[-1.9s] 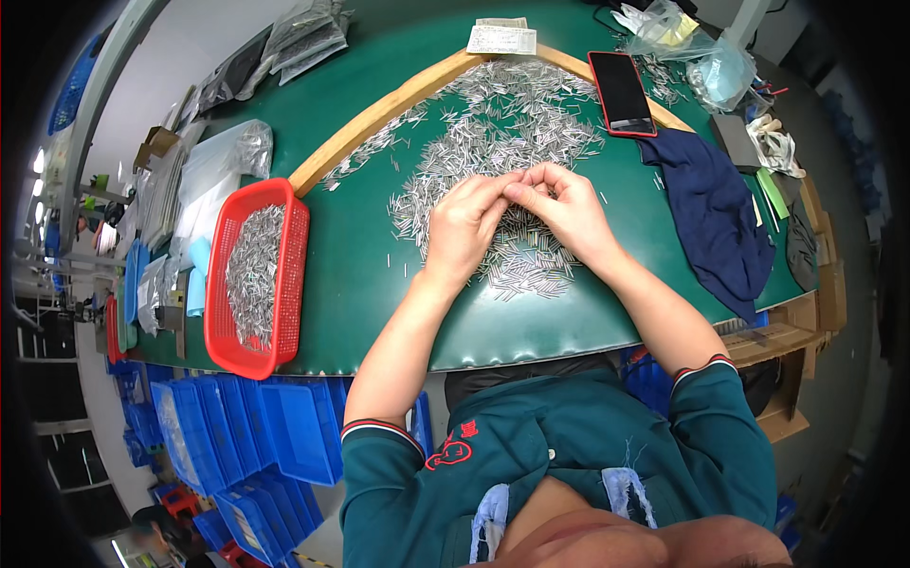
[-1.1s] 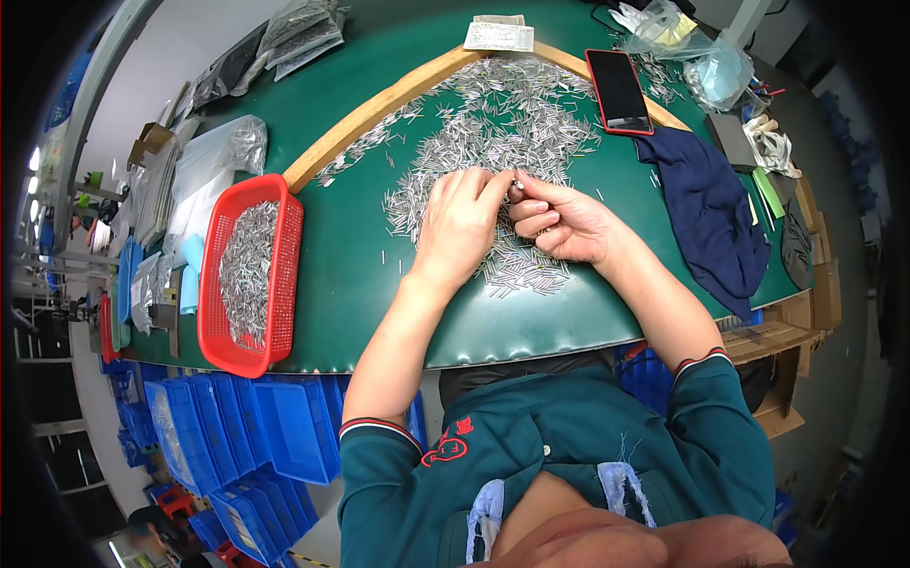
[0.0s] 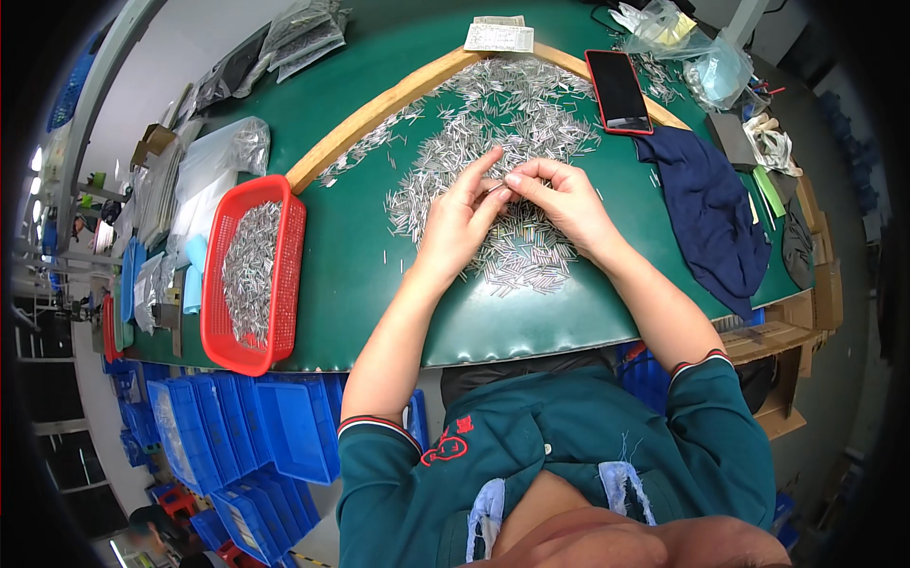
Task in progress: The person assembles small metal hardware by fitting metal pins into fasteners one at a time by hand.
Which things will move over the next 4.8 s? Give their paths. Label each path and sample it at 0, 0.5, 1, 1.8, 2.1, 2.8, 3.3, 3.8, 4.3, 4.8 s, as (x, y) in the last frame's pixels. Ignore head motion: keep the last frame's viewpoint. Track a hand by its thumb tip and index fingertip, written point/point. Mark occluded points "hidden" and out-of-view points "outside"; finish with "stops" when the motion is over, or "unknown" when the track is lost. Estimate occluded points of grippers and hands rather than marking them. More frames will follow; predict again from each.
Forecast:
bunch of small metal pins: (508, 185) (540, 161) (510, 180) (509, 180) (514, 182) (528, 194) (517, 178) (524, 171) (506, 180) (506, 183)
left hand: (506, 192)/(503, 160) (487, 202)/(486, 192) (498, 189)/(506, 169) (505, 194)/(510, 168) (509, 197)/(511, 169) (513, 198)/(514, 179) (507, 193)/(501, 155) (494, 203)/(494, 188) (498, 191)/(503, 175) (504, 192)/(509, 173)
right hand: (515, 177)/(507, 179) (542, 149)/(521, 153) (513, 176)/(506, 185) (506, 178)/(507, 182) (523, 169)/(523, 182) (522, 161)/(514, 191) (524, 166)/(512, 182) (535, 151)/(525, 170) (514, 178)/(509, 186) (512, 179)/(507, 185)

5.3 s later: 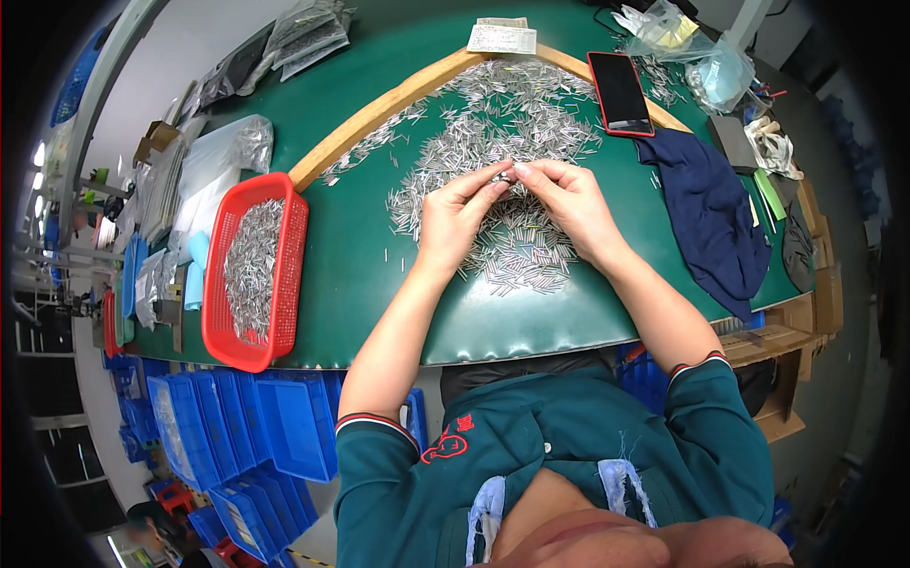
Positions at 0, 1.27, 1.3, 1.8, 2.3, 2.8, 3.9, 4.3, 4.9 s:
left hand: (502, 186)/(505, 159) (511, 195)/(515, 174) (511, 196)/(516, 175) (502, 186)/(511, 172) (508, 193)/(514, 165) (491, 208)/(478, 167) (502, 188)/(508, 168) (502, 181)/(509, 161) (500, 186)/(495, 150)
right hand: (522, 169)/(507, 172) (524, 169)/(520, 193) (525, 167)/(522, 192) (528, 169)/(517, 189) (510, 176)/(505, 174) (532, 166)/(526, 179) (518, 173)/(510, 183) (526, 169)/(510, 182) (531, 160)/(527, 175)

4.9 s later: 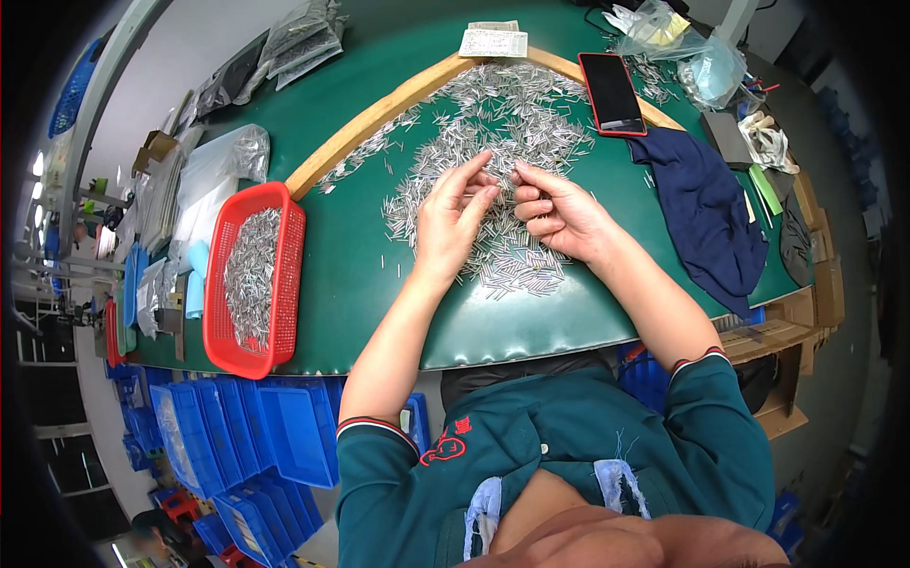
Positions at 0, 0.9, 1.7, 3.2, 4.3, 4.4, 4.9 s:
bunch of small metal pins: (515, 176) (515, 179) (509, 178) (503, 191) (497, 185) stops
left hand: (493, 190)/(487, 155) (495, 190)/(477, 142) (477, 196)/(474, 183) (497, 199)/(496, 184) (489, 187)/(495, 172) stops
right hand: (523, 164)/(520, 178) (525, 169)/(520, 182) (520, 167)/(512, 181) (505, 181)/(505, 192) (510, 186)/(497, 189) stops

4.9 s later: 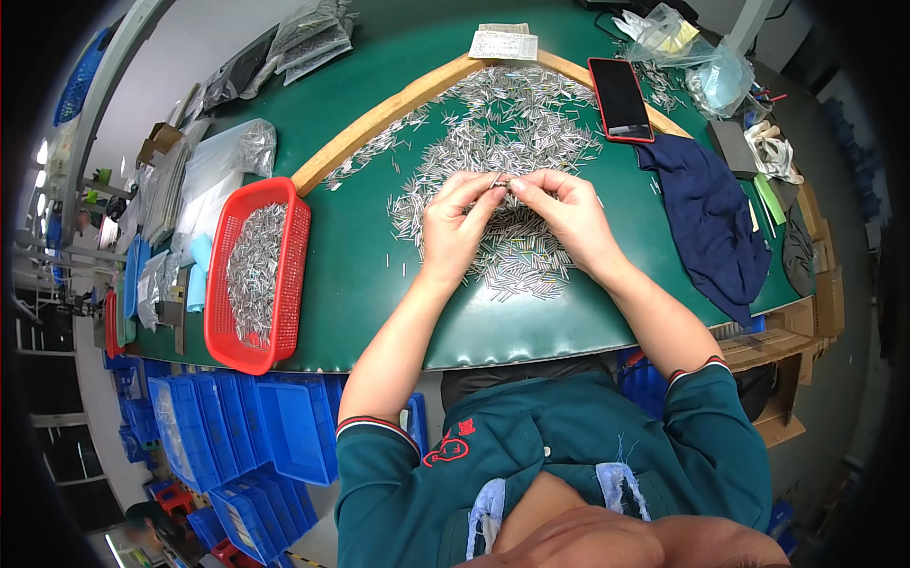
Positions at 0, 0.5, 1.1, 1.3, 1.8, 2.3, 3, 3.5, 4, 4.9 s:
bunch of small metal pins: (506, 185) (510, 185) (515, 188) (516, 188) (515, 189) (515, 184) (523, 178) (514, 182) stops
left hand: (500, 192)/(503, 177) (506, 200)/(507, 182) (502, 198)/(506, 184) (502, 197)/(505, 184) (502, 196)/(507, 185) (507, 199)/(511, 169) (516, 235)/(491, 184) (489, 192)/(490, 184) (500, 194)/(504, 183) (497, 187)/(498, 178)

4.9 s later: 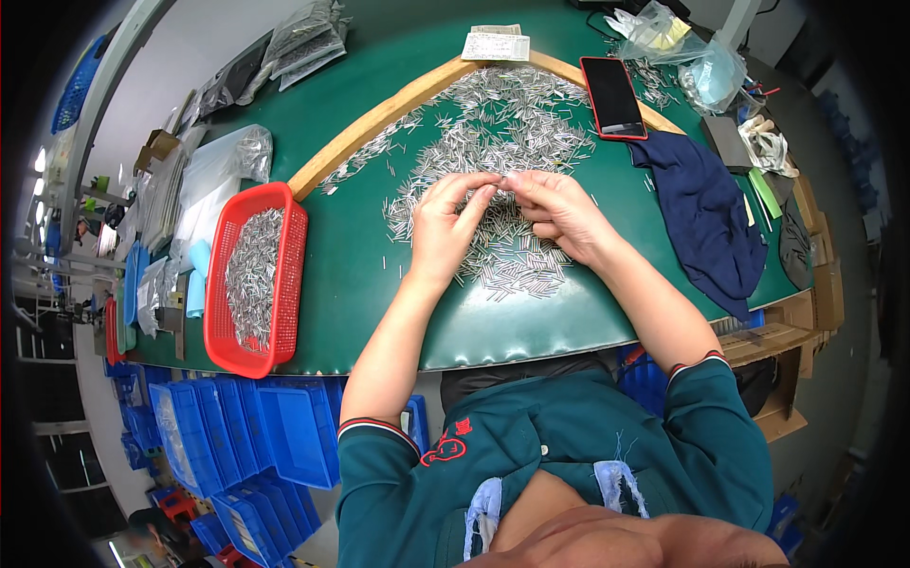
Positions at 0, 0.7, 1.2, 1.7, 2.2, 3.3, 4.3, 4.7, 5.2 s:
bunch of small metal pins: (502, 185) (514, 178) (520, 177) (524, 174) (503, 189) (498, 187) (516, 179) (505, 196) (525, 172)
left hand: (490, 189)/(491, 180) (496, 197)/(486, 152) (496, 224)/(466, 153) (484, 214)/(485, 200) (494, 200)/(494, 188) (488, 194)/(493, 175) (500, 203)/(476, 148) (502, 217)/(493, 151) (492, 220)/(488, 204)
right hand: (517, 174)/(510, 191) (524, 168)/(518, 189) (526, 169)/(524, 183) (533, 161)/(526, 177) (506, 184)/(504, 197) (504, 187)/(495, 192) (528, 164)/(524, 186) (508, 185)/(513, 203) (533, 161)/(530, 176)

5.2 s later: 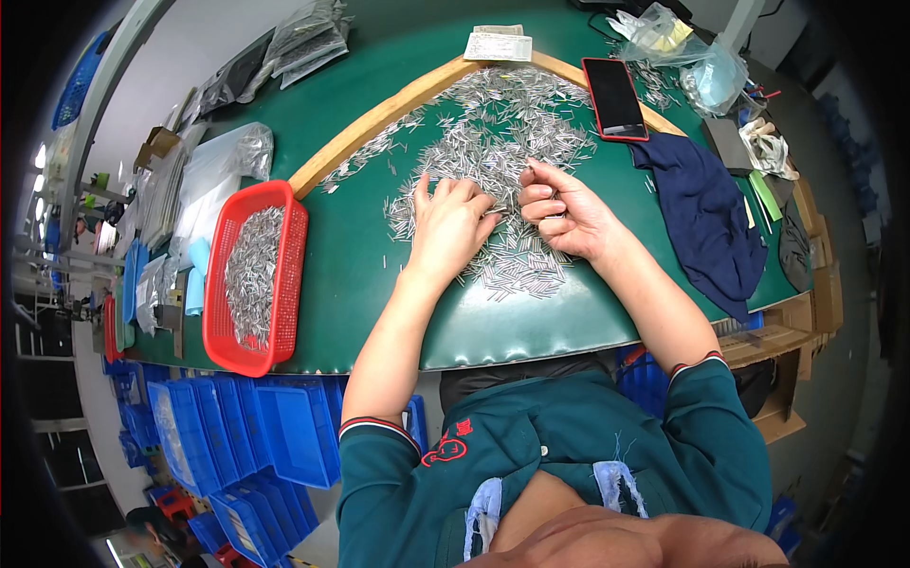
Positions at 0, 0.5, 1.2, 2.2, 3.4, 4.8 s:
bunch of small metal pins: (526, 172) (503, 185) (506, 181) (507, 195) (520, 199) (504, 179)
left hand: (493, 219)/(489, 203) (492, 196)/(494, 187) (492, 194)/(496, 180) (511, 209)/(503, 184) (511, 203)/(505, 182) (487, 185)/(486, 175)
right hand: (535, 160)/(532, 176) (514, 176)/(511, 193) (515, 174)/(501, 191) (514, 181)/(511, 194) stops

